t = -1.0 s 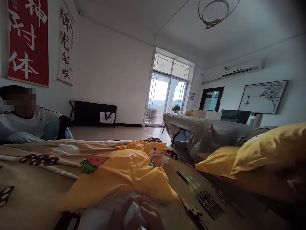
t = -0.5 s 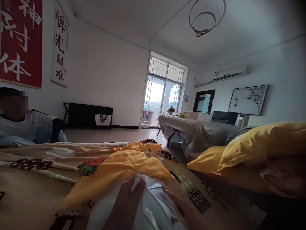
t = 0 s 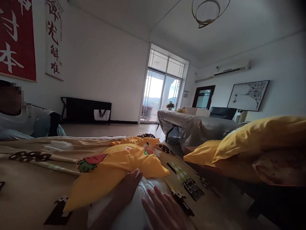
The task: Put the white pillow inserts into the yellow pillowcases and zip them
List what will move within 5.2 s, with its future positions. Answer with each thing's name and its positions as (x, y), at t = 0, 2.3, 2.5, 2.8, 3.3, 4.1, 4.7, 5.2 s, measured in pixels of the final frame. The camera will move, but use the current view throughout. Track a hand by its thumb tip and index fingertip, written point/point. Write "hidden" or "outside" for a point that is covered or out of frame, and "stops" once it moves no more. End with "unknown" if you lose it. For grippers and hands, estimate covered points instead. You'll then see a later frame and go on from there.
white pillow insert: (136, 208) (134, 207) (140, 205) (137, 210) (138, 214) (139, 217) (167, 216) (172, 207)
yellow pillowcase with carrot print: (120, 169) hidden (125, 169) (130, 169) (126, 169) (125, 174) (141, 158) (141, 159)
right hand: (146, 217)/(140, 197) (144, 191)/(140, 188) (150, 192)/(143, 179) (146, 209)/(134, 201) (148, 218)/(132, 201) (156, 191)/(145, 184) (180, 186)/(173, 177) (193, 197)/(187, 176)

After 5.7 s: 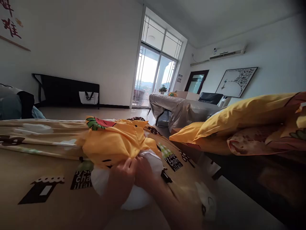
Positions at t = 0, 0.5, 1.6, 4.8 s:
white pillow insert: (136, 188) (127, 185) (123, 186) hidden
yellow pillowcase with carrot print: (117, 144) (112, 145) (112, 152) hidden
left hand: (130, 164)/(133, 169) (100, 168)/(101, 164) (83, 191)/(92, 183) unknown
right hand: (126, 167)/(126, 162) (131, 163)/(128, 156) (131, 180)/(126, 166) unknown

